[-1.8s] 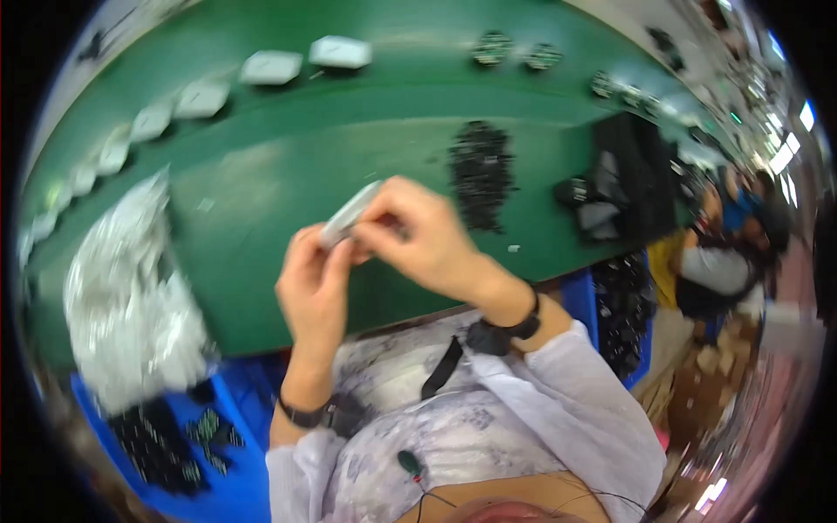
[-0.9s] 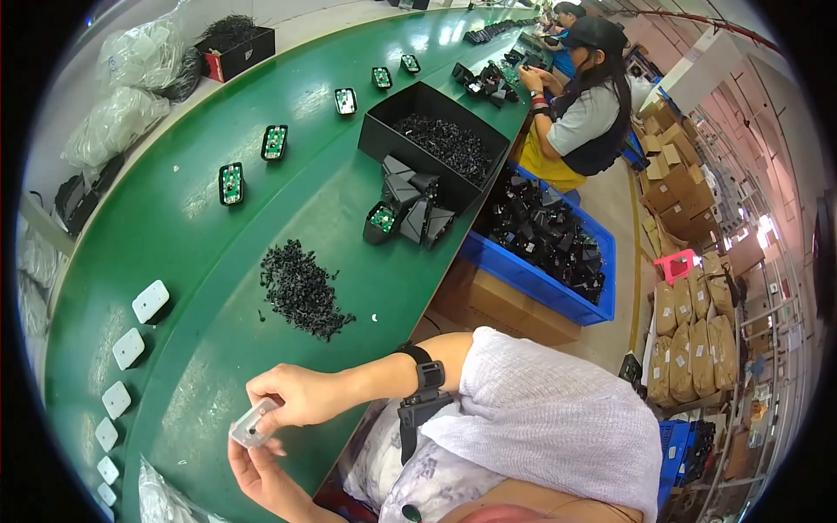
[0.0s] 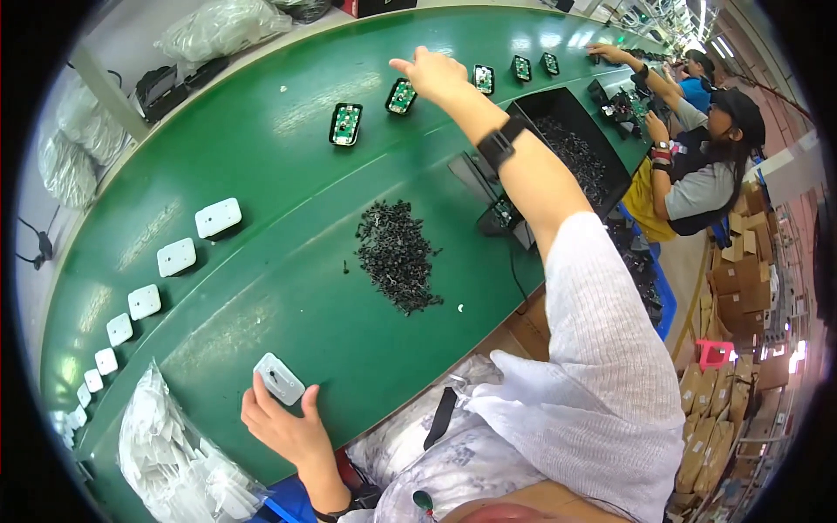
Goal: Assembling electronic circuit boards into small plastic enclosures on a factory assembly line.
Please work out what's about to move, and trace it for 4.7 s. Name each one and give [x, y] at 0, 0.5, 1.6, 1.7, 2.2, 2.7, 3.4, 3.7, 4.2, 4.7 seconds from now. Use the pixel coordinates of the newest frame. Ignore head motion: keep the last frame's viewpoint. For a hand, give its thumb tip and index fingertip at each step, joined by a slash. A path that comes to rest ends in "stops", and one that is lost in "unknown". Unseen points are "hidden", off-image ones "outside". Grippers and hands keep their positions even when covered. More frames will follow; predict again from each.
white plastic cover: [279, 378] [281, 361] hidden hidden [278, 357] [270, 370] [267, 189] [255, 186] [238, 194] [238, 194]
black enclosure with circuit board: [345, 124] [310, 155] [293, 374] [295, 373] [251, 345] [245, 369] [255, 236] [263, 200] [245, 209] [245, 209]
white plastic cover: hidden hidden hidden hidden hidden hidden hidden hidden [167, 437] [291, 361]
left hand: [309, 384]/[254, 374] [288, 382]/[252, 362] [285, 394]/[282, 362] [292, 392]/[282, 361] [288, 368]/[286, 357] [287, 382]/[284, 367] [169, 446]/[166, 457] [161, 458]/[159, 463] [163, 460]/[160, 455] [275, 378]/[272, 359]
right hand: [396, 61]/[417, 65] [311, 149]/[315, 123] [322, 356]/[286, 356] [323, 355]/[288, 357] [275, 363]/[253, 330] [261, 380]/[243, 340] [257, 190]/[250, 173] [239, 194]/[237, 183] [345, 251]/[329, 244] [317, 312]/[316, 304]

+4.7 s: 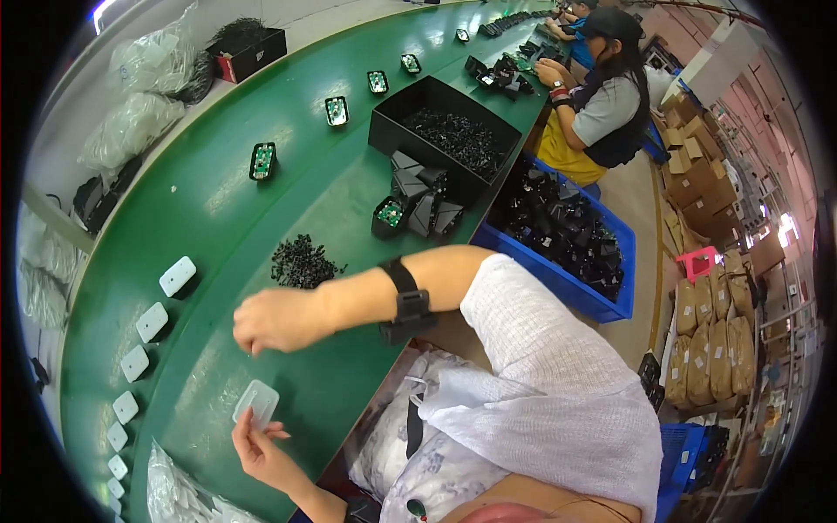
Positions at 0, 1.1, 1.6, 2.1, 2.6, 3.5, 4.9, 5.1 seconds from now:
white plastic cover: [256, 404] [253, 408] [252, 407] [251, 410] [274, 408] [227, 439] hidden [214, 440]
black enclosure with circuit board: [263, 161] [263, 161] [263, 161] [263, 161] [263, 161] [227, 202] [230, 428] [195, 429]
small black plastic button: hidden [265, 414] [273, 403] [272, 407] [255, 416] [229, 429] hidden hidden
left hand: [248, 422]/[241, 407] [267, 422]/[256, 409] [272, 412]/[268, 405] [274, 414]/[269, 407] [285, 416]/[285, 411] [245, 433]/[214, 433] [245, 439]/[218, 424] [234, 431]/[224, 427]
right hand: [261, 354]/[258, 348] [273, 412]/[274, 404] [279, 396]/[281, 391] [277, 401]/[279, 393] [290, 406]/[287, 394] [226, 191]/[227, 180] [245, 409]/[217, 406] [209, 420]/[194, 408]

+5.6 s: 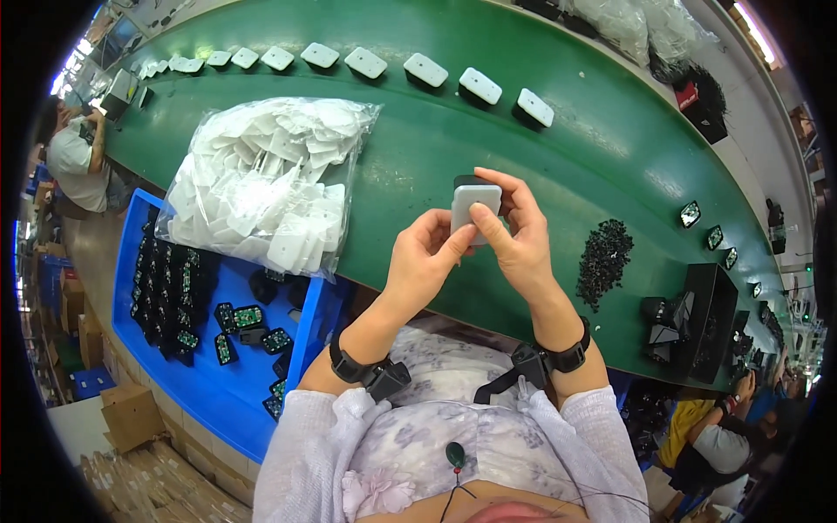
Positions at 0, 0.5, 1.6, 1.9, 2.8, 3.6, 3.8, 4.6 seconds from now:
white plastic cover: [475, 212] [580, 149] [566, 130] stops
black enclosure with circuit board: [471, 183] [582, 138] [556, 138] stops
left hand: [469, 228]/[467, 225] [415, 215]/[411, 193] [364, 249]/[350, 251] [298, 200]/[290, 203] unknown
right hand: [472, 211]/[478, 175] [582, 146]/[582, 128] [676, 185]/[665, 153] [657, 304]/[656, 283] [702, 45]/[689, 28] [204, 136]/[214, 135] [212, 145]/[218, 144] [216, 146]/[216, 143]

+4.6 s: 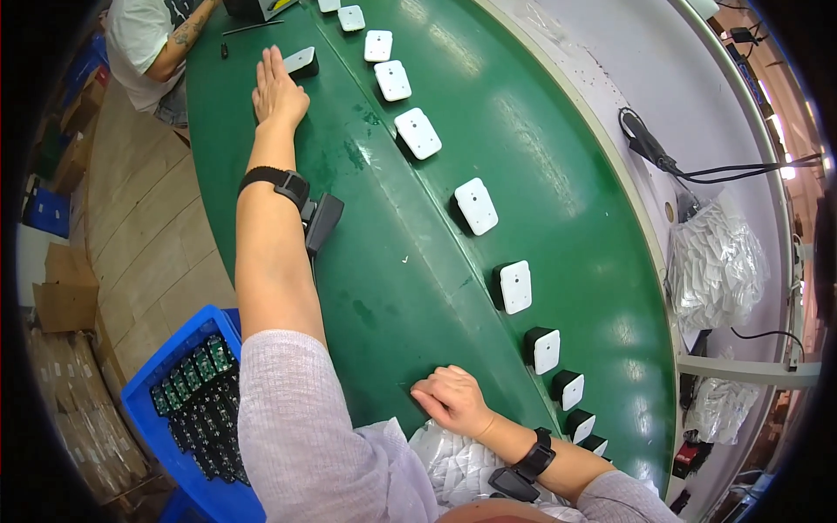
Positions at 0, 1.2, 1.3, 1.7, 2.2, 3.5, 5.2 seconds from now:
assembled black enclosure with white cover: [299, 61] [400, 205] [440, 283] [606, 475] outside outside [614, 502]
left hand: [297, 82]/[268, 47] [386, 221]/[392, 164] [412, 285]/[426, 228] [563, 451]/[637, 435] outside/[679, 514] outside outside
right hand: [415, 392]/[418, 391] [420, 373]/[423, 363] [468, 360]/[479, 320] [609, 461]/[619, 418] outside/[656, 505] outside outside

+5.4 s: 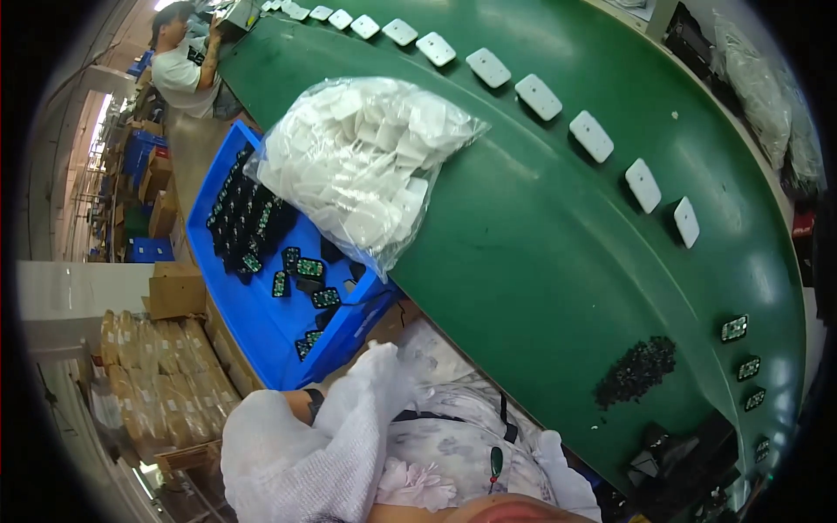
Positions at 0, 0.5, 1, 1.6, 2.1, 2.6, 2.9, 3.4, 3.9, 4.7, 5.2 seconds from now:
white plastic cover: hidden hidden hidden hidden [543, 299] [538, 283] [542, 279] [607, 366] [632, 340] [634, 325] [626, 348]
small black plastic button: hidden hidden hidden hidden hidden hidden hidden [626, 352] [637, 336] [619, 328] hidden
left hand: [417, 408]/[413, 404] [370, 388]/[371, 380] [338, 205]/[339, 197] [327, 113]/[333, 100] [509, 312]/[526, 297] [527, 277]/[549, 247] [538, 278]/[548, 250] [599, 344]/[624, 341] [620, 333]/[640, 315] [613, 329]/[620, 323] [610, 344]/[616, 338]
right hand: [497, 402]/[486, 398] [450, 394]/[434, 391] [447, 358]/[437, 347] [554, 458]/[563, 441] [635, 364]/[647, 361] [642, 356]/[645, 353] [650, 359]/[654, 354] [627, 362]/[645, 346] [634, 345]/[636, 346] [623, 333]/[627, 340] [615, 351]/[623, 363]

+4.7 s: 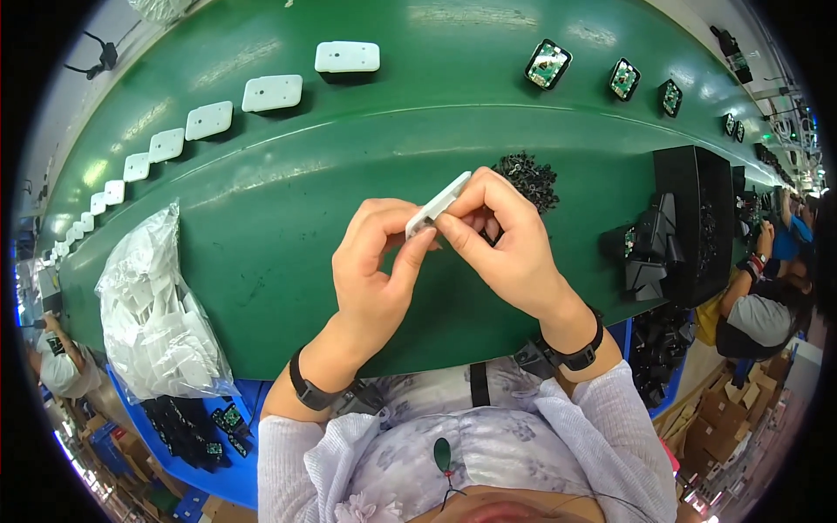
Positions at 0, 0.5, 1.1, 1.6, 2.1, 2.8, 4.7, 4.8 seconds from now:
white plastic cover: [438, 204] [455, 236] [359, 218] [362, 214] [365, 241] hidden [388, 52] [381, 57]
black enclosure with circuit board: [548, 64] [548, 64] [540, 56] [452, 113] [363, 226] [375, 231] [389, 71] [382, 78]
left hand: [427, 231]/[425, 218] [436, 250]/[435, 238] [334, 187]/[348, 177] [379, 232]/[344, 190] [328, 248]/[321, 198] [359, 243]/[360, 200] [120, 318]/[122, 321] [121, 325]/[123, 322]
right hand: [442, 221]/[456, 222] [454, 248]/[481, 247] [511, 25]/[541, 34] [460, 110]/[456, 75] [407, 226]/[373, 196] [401, 225]/[371, 186] [384, 43]/[390, 31] [395, 31]/[404, 21]

